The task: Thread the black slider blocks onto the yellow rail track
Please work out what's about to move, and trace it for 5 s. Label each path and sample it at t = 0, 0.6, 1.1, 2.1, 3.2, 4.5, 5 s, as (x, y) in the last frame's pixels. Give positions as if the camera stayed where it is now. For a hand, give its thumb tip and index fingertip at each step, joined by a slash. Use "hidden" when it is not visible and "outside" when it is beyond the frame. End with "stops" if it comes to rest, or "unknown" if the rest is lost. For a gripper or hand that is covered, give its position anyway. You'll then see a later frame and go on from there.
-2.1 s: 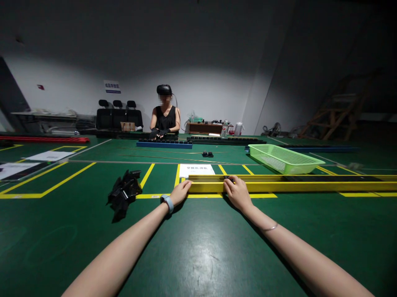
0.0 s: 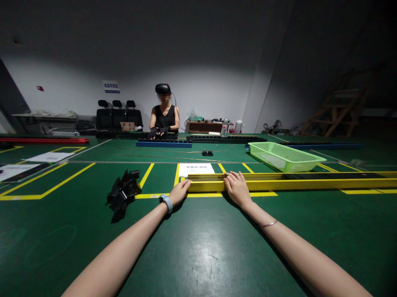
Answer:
black slider block: (231, 177) (239, 176) (245, 176) (256, 175) (272, 176) (278, 177) (284, 176)
right hand: (226, 181)/(223, 180) (231, 178)/(229, 179) (235, 177)/(237, 182) (245, 176)/(246, 180) (262, 175)/(263, 180) (271, 176)/(272, 179) (279, 176)/(283, 180)

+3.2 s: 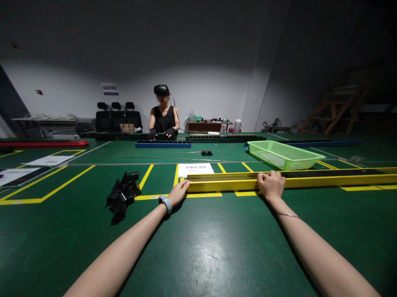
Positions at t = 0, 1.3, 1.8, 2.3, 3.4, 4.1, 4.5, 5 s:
black slider block: (270, 175) (277, 175) (283, 174) stops
left hand: (190, 183)/(193, 184) (189, 183)/(193, 184) (190, 183)/(193, 184) (190, 183)/(193, 184) (135, 156)/(139, 156) (130, 177)/(126, 176) (128, 177)/(123, 175) (128, 177)/(120, 176)
right hand: (261, 174)/(263, 179) (270, 175)/(271, 178) (278, 174)/(282, 178) (281, 175)/(280, 179) (280, 179)/(275, 177) stops

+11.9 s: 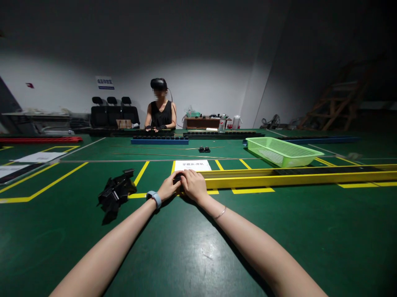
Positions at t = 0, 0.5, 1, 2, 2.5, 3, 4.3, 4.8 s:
black slider block: (177, 177) (177, 177) (178, 176) (180, 177) (181, 177) (184, 177) (198, 175) (202, 175)
left hand: (182, 181)/(185, 172) (183, 181)/(181, 171) (182, 181)/(180, 170) (181, 182)/(181, 171) (180, 183)/(181, 171) (182, 182)/(181, 171) (183, 182)/(187, 175) (184, 182)/(188, 181)
right hand: (182, 178)/(182, 173) (182, 178)/(182, 173) (182, 178)/(181, 175) (182, 180)/(177, 177) (179, 183)/(175, 181) (180, 181)/(179, 178) (182, 179)/(184, 179) (184, 178)/(188, 181)

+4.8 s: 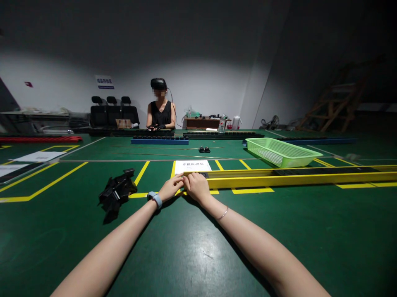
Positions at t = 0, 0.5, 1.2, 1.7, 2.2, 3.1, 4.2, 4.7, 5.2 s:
black slider block: (202, 175) (208, 175) (211, 175) (213, 175) (214, 174) (218, 174) hidden hidden (224, 174)
right hand: (184, 178)/(188, 181) (193, 176)/(195, 180) (195, 174)/(197, 179) (196, 170)/(200, 178) (201, 171)/(202, 176) (209, 171)/(210, 172) unknown

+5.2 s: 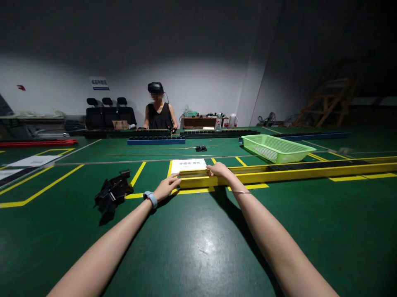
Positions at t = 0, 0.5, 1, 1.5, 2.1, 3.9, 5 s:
black slider block: (220, 172) (221, 172) (221, 172) (225, 172) (229, 171) (243, 171) (249, 170)
right hand: (208, 167)/(210, 176) (210, 166)/(215, 168) (211, 166)/(215, 169) (216, 165)/(218, 169) (220, 166)/(223, 170) (238, 161)/(241, 164) (242, 167)/(244, 168)

